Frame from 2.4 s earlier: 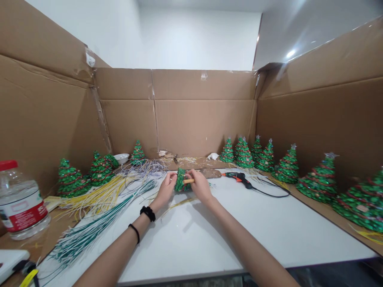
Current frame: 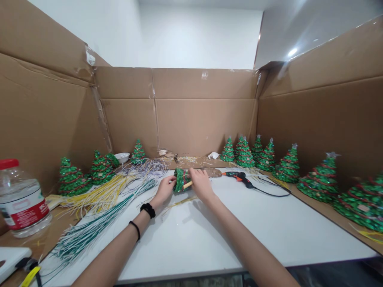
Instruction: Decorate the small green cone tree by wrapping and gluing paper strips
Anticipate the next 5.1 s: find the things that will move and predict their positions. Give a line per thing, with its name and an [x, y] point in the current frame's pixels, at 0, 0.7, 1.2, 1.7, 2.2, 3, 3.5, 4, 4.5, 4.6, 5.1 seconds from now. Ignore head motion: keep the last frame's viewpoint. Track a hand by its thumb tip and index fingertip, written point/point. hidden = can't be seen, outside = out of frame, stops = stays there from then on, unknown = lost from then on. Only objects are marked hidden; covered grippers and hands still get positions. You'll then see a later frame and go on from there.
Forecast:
wooden stick tool: [188, 184] [191, 182] [186, 186] [196, 179] [196, 176] [191, 180] [193, 177] [190, 181] [191, 174] [190, 175] [187, 181]
right hand: [194, 177]/[189, 176] [194, 173]/[191, 173] [187, 176]/[186, 177] [193, 165]/[188, 163] [191, 170]/[197, 181] [188, 175]/[190, 178] [189, 173]/[191, 182] [188, 174]/[189, 178] [188, 173]/[188, 180] [188, 174]/[187, 179] [185, 176]/[185, 176]

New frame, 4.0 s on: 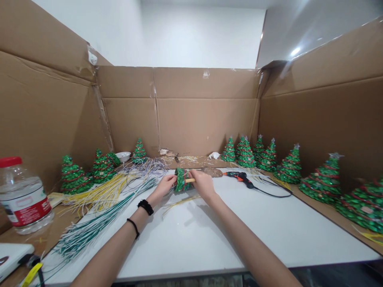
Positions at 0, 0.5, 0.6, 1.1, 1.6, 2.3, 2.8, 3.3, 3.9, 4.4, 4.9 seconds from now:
small green cone tree: [183, 180] [182, 180] [182, 180] [182, 180] [182, 180] [181, 180] [182, 180] [185, 181] [189, 180] [192, 181] [193, 182]
wooden stick tool: [190, 180] [191, 174] [190, 175] [188, 180] [188, 179] [187, 184] [188, 182] [198, 173] [242, 176] [241, 176] [243, 165]
black and orange hot glue gun: [241, 176] [241, 176] [241, 176] [241, 176] [241, 176] [241, 176] [241, 176] [241, 176] [241, 176] [239, 172] [232, 166]
left hand: [181, 177]/[179, 182] [181, 178]/[180, 181] [181, 178]/[181, 180] [180, 178]/[181, 179] [181, 178]/[183, 179] [181, 178]/[183, 178] [180, 178]/[183, 178] [180, 177]/[182, 179] [182, 178]/[183, 178] [187, 179]/[187, 181] [188, 181]/[188, 184]
right hand: [189, 174]/[190, 178] [189, 173]/[189, 180] [189, 173]/[188, 178] [186, 175]/[186, 175] [186, 175]/[186, 175] [187, 178]/[185, 179] [191, 181]/[185, 179] [196, 172]/[191, 173] [238, 175]/[248, 174] [239, 176]/[245, 178] [228, 163]/[229, 170]

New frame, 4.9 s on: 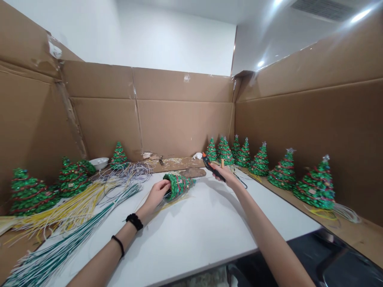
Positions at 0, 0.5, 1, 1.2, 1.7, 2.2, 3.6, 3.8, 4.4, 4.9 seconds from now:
wooden stick tool: [223, 164] [207, 174] [205, 178] [206, 179] [206, 179] [206, 179] hidden hidden hidden hidden
black and orange hot glue gun: [211, 167] [194, 170] [192, 173] [193, 173] [193, 173] [193, 174] [209, 165] [222, 168] [224, 175] [224, 175]
right hand: [210, 164]/[211, 170] [199, 177]/[197, 170] [196, 180]/[196, 173] [195, 180]/[196, 173] [196, 180]/[196, 174] [196, 180]/[196, 176] [210, 169]/[210, 167] [221, 172]/[225, 174] [191, 171]/[188, 167] [178, 186]/[175, 177]

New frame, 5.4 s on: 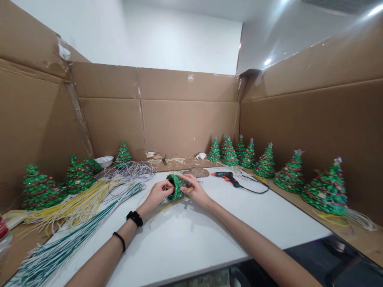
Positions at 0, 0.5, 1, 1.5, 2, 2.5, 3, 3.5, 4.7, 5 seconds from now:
wooden stick tool: hidden hidden hidden hidden hidden hidden hidden [207, 180] [203, 191] [202, 197]
right hand: [180, 188]/[177, 177] [179, 188]/[177, 177] [180, 185]/[177, 177] [181, 185]/[177, 178] [180, 187]/[177, 178] [180, 186]/[176, 177] [181, 184]/[177, 177] [198, 171]/[192, 176] [189, 181]/[190, 195] [188, 187]/[189, 198]

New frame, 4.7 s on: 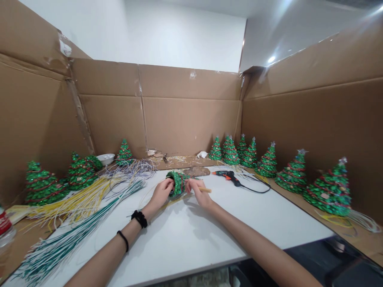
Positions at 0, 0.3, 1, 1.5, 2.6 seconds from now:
wooden stick tool: [204, 190] [202, 195] [204, 194] [198, 199] [195, 202]
right hand: [190, 179]/[191, 193] [188, 185]/[189, 197] [190, 184]/[187, 196] [185, 187]/[184, 199] [182, 189]/[183, 199]

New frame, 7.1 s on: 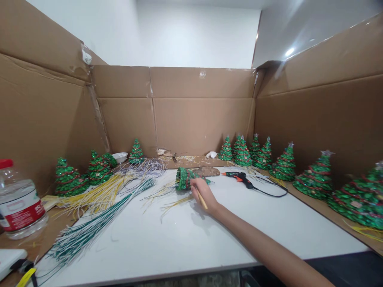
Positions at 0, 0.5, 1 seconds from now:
wooden stick tool: [202, 199] [216, 182] [207, 183]
right hand: [193, 187]/[191, 188] [205, 174]/[204, 184] [206, 172]/[205, 184]

